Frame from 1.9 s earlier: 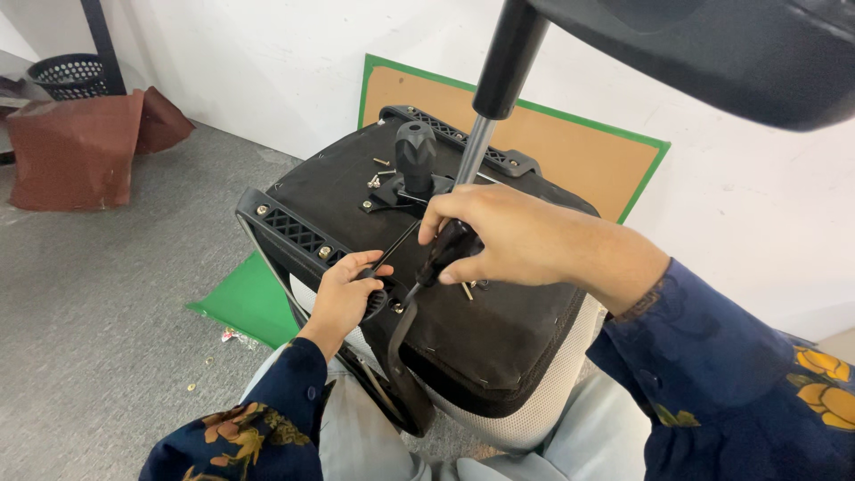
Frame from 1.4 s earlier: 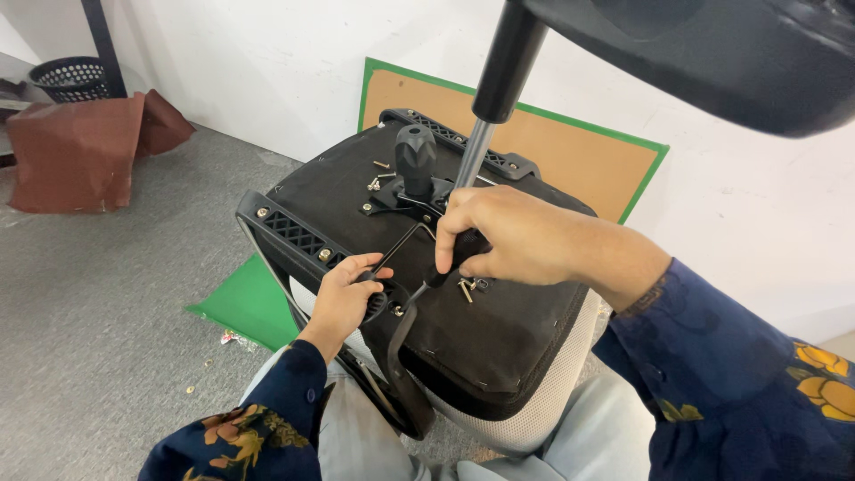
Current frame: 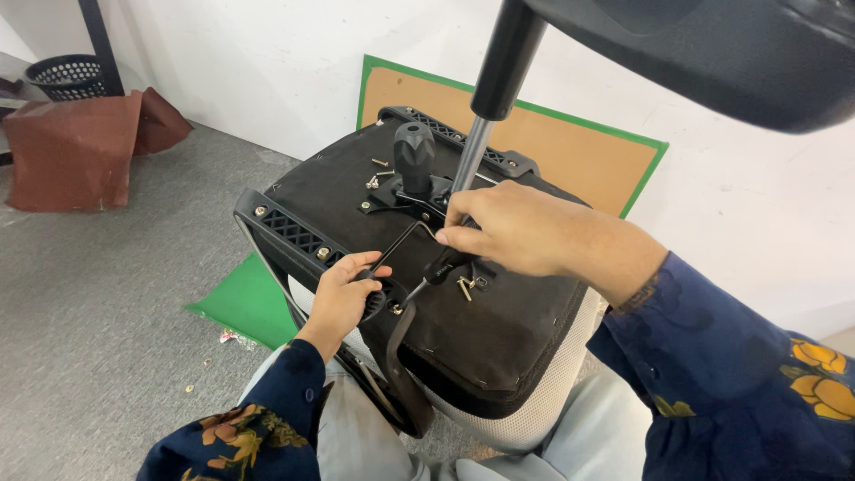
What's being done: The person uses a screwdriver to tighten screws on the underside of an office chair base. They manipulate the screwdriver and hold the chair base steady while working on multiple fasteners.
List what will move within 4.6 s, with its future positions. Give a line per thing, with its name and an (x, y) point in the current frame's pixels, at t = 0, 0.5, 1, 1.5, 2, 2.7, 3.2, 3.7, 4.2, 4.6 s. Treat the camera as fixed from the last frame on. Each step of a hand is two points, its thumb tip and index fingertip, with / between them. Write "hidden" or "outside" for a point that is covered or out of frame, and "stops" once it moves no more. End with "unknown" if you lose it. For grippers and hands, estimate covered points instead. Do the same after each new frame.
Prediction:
right hand: (451, 242)/(467, 240) (453, 237)/(471, 237) (435, 265)/(433, 221) (436, 279)/(418, 235) (440, 282)/(426, 259) (412, 280)/(409, 236) (440, 279)/(424, 251) (428, 262)/(434, 241) (434, 242)/(450, 236) (444, 238)/(469, 237)

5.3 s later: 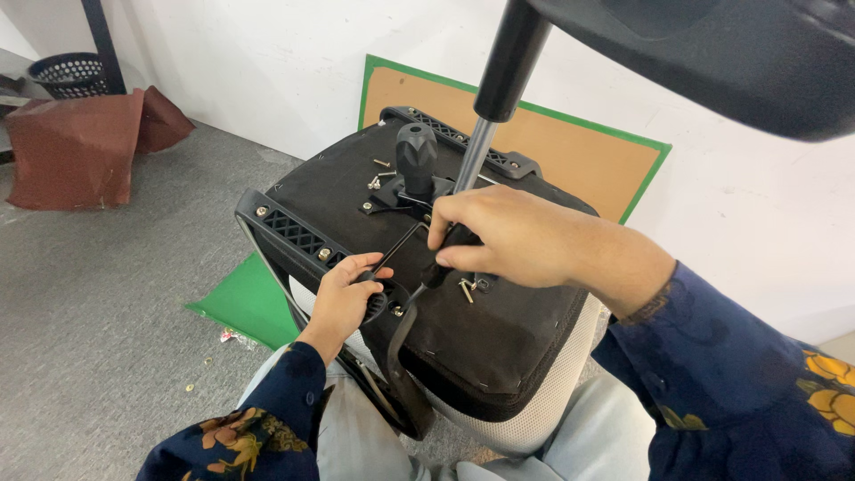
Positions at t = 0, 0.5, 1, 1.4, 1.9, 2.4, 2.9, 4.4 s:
left hand: (377, 286)/(381, 258) (378, 286)/(381, 258) (377, 287)/(380, 260) (377, 287)/(381, 258) (377, 287)/(380, 257) (376, 287)/(379, 258) (376, 287)/(379, 257) (423, 289)/(414, 286)
right hand: (431, 264)/(433, 248) (439, 266)/(438, 248) (446, 256)/(445, 248) (416, 275)/(429, 230) (447, 289)/(434, 266) (454, 291)/(435, 262) (450, 282)/(434, 255) (410, 226)/(436, 200)

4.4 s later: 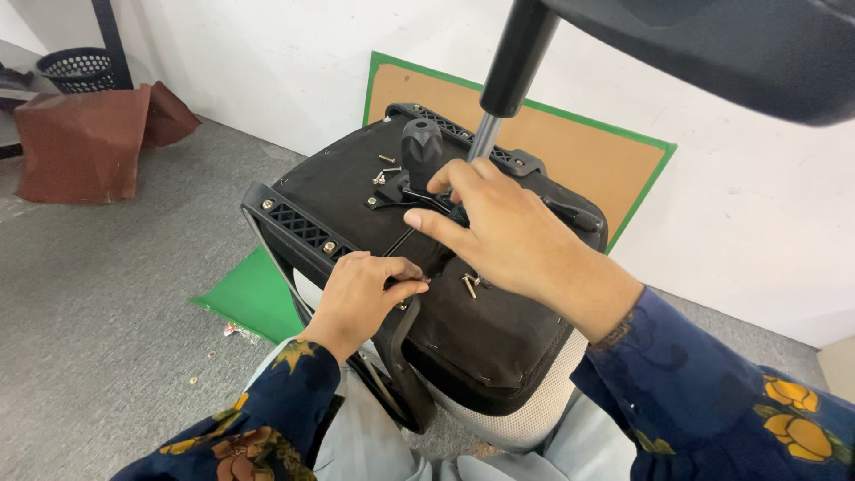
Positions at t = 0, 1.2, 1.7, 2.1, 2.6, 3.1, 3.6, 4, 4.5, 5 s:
black-handled screwdriver: (440, 255) (433, 250) (438, 253) (432, 252) (440, 258) (433, 248) (443, 253) (433, 248) (421, 246) (430, 253)
right hand: (414, 220)/(441, 194) (422, 253)/(412, 220) (430, 242)/(428, 221) (411, 247)/(418, 196) (456, 281)/(436, 271) (438, 246)/(425, 219) (448, 239)/(464, 231) (428, 253)/(416, 211) (436, 243)/(416, 215) (424, 235)/(439, 223)

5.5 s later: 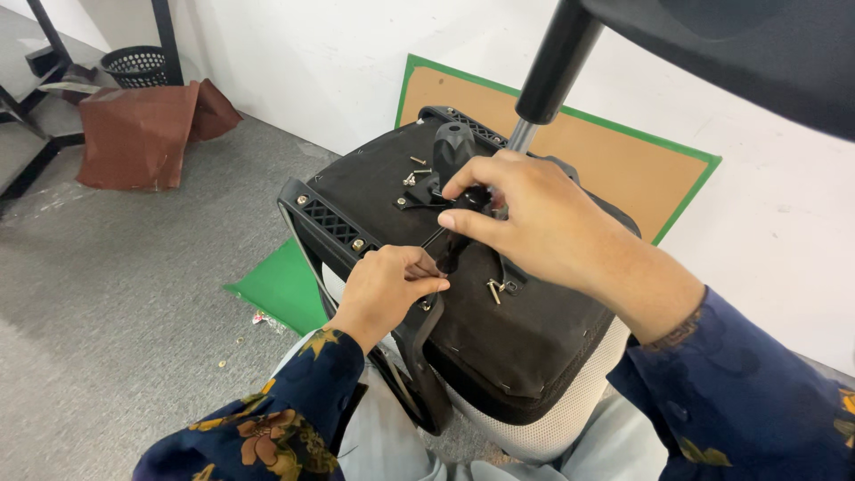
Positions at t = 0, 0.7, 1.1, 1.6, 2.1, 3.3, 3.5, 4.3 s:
left hand: (444, 285)/(433, 279) (444, 290)/(432, 282) (443, 292)/(438, 286) (450, 291)/(436, 287) (448, 297)/(432, 293) (431, 324)/(421, 257) (427, 323)/(426, 262) (425, 321)/(430, 270)
right hand: (451, 224)/(456, 200) (460, 221)/(476, 202) (429, 241)/(440, 206) (439, 258)/(447, 208) (474, 271)/(453, 237) (446, 267)/(442, 217) (476, 243)/(482, 237) (449, 274)/(440, 226)

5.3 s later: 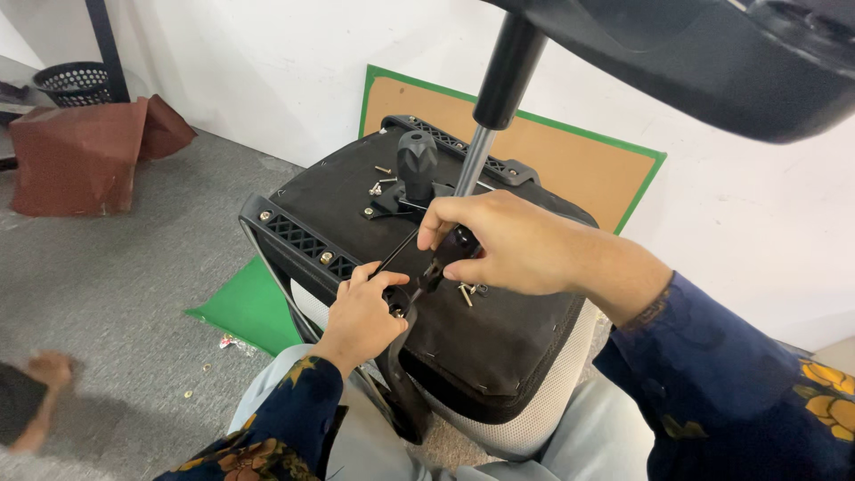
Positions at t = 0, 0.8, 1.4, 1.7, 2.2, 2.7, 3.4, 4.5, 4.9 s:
black-handled screwdriver: (437, 266) (437, 269) (447, 269) (456, 271) (458, 262) (454, 263) stops
right hand: (446, 279)/(433, 246) (436, 276)/(455, 244) (436, 285)/(434, 236) (450, 243)/(470, 244) (459, 282)/(446, 240) (443, 259)/(448, 241) (441, 279)/(431, 236) (424, 287)/(419, 249) (447, 265)/(443, 250)

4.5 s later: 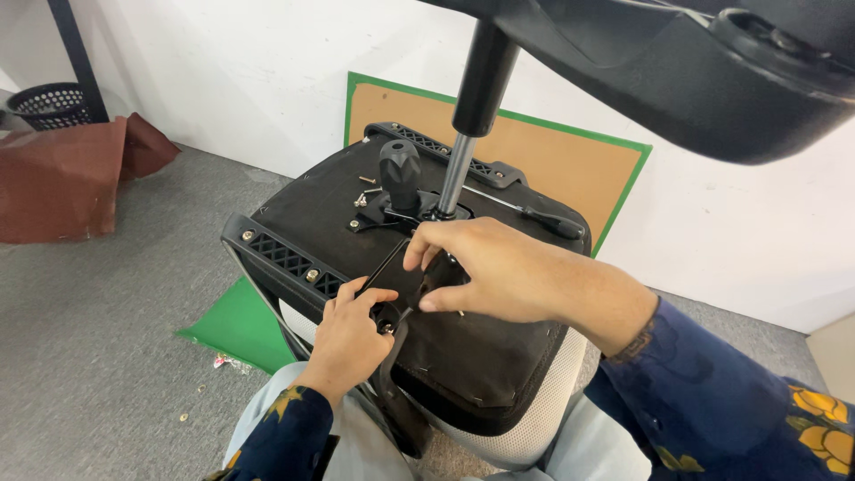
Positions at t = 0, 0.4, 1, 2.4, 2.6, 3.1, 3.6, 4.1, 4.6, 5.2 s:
right hand: (406, 306)/(400, 267) (430, 282)/(426, 266) (433, 288)/(426, 269) (436, 314)/(420, 301) (433, 273)/(453, 274) (405, 297)/(414, 260) (437, 303)/(414, 272) (440, 308)/(429, 288) (436, 286)/(436, 269) (429, 290)/(424, 264)

